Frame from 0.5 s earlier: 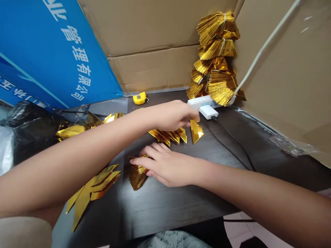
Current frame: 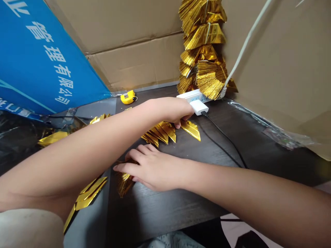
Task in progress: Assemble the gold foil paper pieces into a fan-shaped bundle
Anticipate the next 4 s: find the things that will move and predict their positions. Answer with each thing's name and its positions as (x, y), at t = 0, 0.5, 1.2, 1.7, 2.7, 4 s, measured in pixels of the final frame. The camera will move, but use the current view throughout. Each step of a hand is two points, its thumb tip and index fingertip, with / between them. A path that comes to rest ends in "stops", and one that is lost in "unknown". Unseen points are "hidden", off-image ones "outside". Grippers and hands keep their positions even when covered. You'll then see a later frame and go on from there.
folded gold foil pieces: (191, 129) (192, 137) (195, 134) (171, 122) (177, 128) (171, 116)
left hand: (176, 126)/(185, 122) (176, 129)/(184, 126) (188, 138)/(191, 126) (173, 118)/(173, 113) (179, 124)/(175, 120) (172, 112)/(171, 108)

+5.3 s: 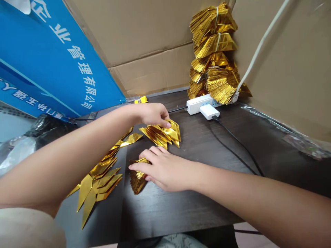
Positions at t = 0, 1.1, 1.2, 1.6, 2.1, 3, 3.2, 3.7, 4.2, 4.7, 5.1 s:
fan-shaped gold foil bundle: (139, 178) (139, 177) (139, 178) (138, 178) (139, 178) (140, 177) (139, 178) (134, 179) (134, 178) (133, 174) (135, 173)
folded gold foil pieces: (172, 131) (167, 130) (170, 133) (174, 129) (176, 131) (168, 110) (141, 121) (137, 156) hidden hidden hidden
left hand: (169, 128)/(165, 128) (164, 127)/(161, 130) (167, 129)/(164, 130) (172, 124)/(167, 127) (175, 127)/(172, 127) (164, 108)/(165, 107) (139, 119)/(138, 115) (132, 158)/(140, 156) (131, 164)/(139, 161) (127, 161)/(134, 161) (129, 160)/(135, 159)
right hand: (144, 177)/(130, 166) (145, 177)/(131, 167) (145, 177)/(131, 167) (145, 177)/(130, 167) (144, 177)/(130, 166) (145, 177)/(130, 166) (145, 178)/(129, 163) (144, 180)/(130, 170) (144, 178)/(133, 168) (141, 178)/(125, 158) (143, 179)/(130, 148)

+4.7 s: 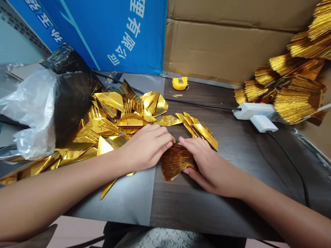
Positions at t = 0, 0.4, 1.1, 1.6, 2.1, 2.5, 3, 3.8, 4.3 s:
fan-shaped gold foil bundle: (176, 161) (178, 160) (177, 162) (177, 162) (176, 163) (177, 162) (180, 157) (183, 155) (184, 156)
left hand: (172, 144)/(172, 145) (172, 143)/(173, 143) (177, 145)/(173, 145) (171, 141)/(173, 144) (171, 142)/(172, 146) (175, 147)/(176, 149) (180, 175)/(178, 147) (178, 165)/(179, 148) (178, 165)/(180, 148)
right hand: (185, 167)/(176, 141) (185, 169)/(183, 132) (182, 173)/(176, 137) (182, 173)/(177, 136) (181, 174)/(176, 139) (182, 171)/(175, 138) (185, 163)/(176, 135) (182, 169)/(183, 133) (183, 167)/(182, 144)

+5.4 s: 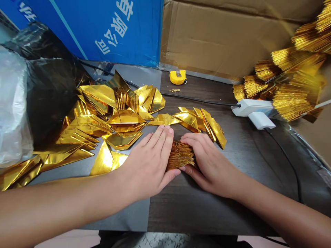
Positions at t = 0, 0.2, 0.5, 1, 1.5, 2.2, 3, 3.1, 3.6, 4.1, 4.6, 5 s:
folded gold foil pieces: (215, 128) (215, 128) (215, 128) (215, 128) (215, 128) (215, 128) (215, 128) (215, 133) (208, 129) (227, 105) (196, 115) (206, 108)
left hand: (180, 170)/(172, 132) (181, 169)/(173, 133) (182, 168)/(175, 133) (181, 166)/(173, 137) (180, 163)/(175, 133) (178, 162)/(173, 144) (236, 124)/(215, 101) (231, 128)/(210, 102) (218, 129)/(204, 115) (236, 103)/(213, 102) (202, 109)/(186, 108) (208, 102)/(196, 103)
right hand: (179, 165)/(179, 146) (180, 165)/(179, 147) (181, 165)/(183, 131) (181, 163)/(186, 129) (178, 170)/(185, 130) (183, 165)/(174, 141) (183, 158)/(174, 140) (184, 159)/(175, 140) (185, 159)/(177, 139) (184, 161)/(177, 139) stops

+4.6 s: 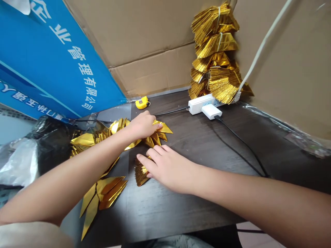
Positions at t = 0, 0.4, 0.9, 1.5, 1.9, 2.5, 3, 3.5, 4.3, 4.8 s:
fan-shaped gold foil bundle: (143, 170) (143, 170) (143, 170) (143, 170) (142, 170) (139, 182) stops
folded gold foil pieces: (162, 127) (162, 121) (159, 131) (161, 130) (159, 125) (143, 158) hidden hidden hidden hidden
left hand: (161, 123)/(153, 125) (159, 117)/(152, 121) (159, 127)/(153, 130) (160, 127)/(154, 124) (158, 120)/(153, 118) (136, 157)/(135, 160) (137, 161)/(137, 167) (130, 166)/(138, 165) (135, 164)/(137, 167) (136, 164)/(140, 165)
right hand: (144, 174)/(138, 155) (145, 173)/(138, 155) (145, 173)/(138, 155) (144, 174)/(138, 155) (145, 174)/(138, 156) (144, 185)/(136, 170) (147, 182)/(134, 170) (147, 180)/(137, 170) (143, 185)/(133, 162) (141, 190)/(137, 161)

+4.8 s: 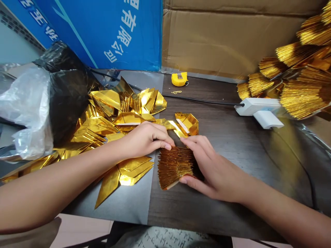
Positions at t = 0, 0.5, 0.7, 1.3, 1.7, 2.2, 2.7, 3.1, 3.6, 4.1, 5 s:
fan-shaped gold foil bundle: (175, 166) (174, 169) (175, 169) (182, 173) (180, 170) (179, 170) (180, 170) (180, 168) stops
folded gold foil piece with white edge: (187, 124) (187, 124) (189, 124) (193, 113) (186, 118) (182, 130) (181, 129) (180, 130) stops
left hand: (172, 147)/(174, 149) (178, 147)/(176, 149) (187, 121)/(187, 119) (194, 112)/(187, 114) (192, 111)/(185, 115) (187, 123)/(183, 126) (188, 123)/(184, 126) (187, 122)/(184, 126) (187, 122)/(187, 125) (190, 120)/(189, 119) (183, 123)/(180, 122)
right hand: (178, 178)/(177, 144) (177, 178)/(174, 155) (181, 178)/(178, 159) (187, 181)/(185, 165) (186, 181)/(183, 163) (186, 180)/(183, 162) (185, 180)/(183, 159) (184, 179)/(184, 158) (183, 177)/(184, 156) (183, 177)/(182, 154) (184, 174)/(184, 154)

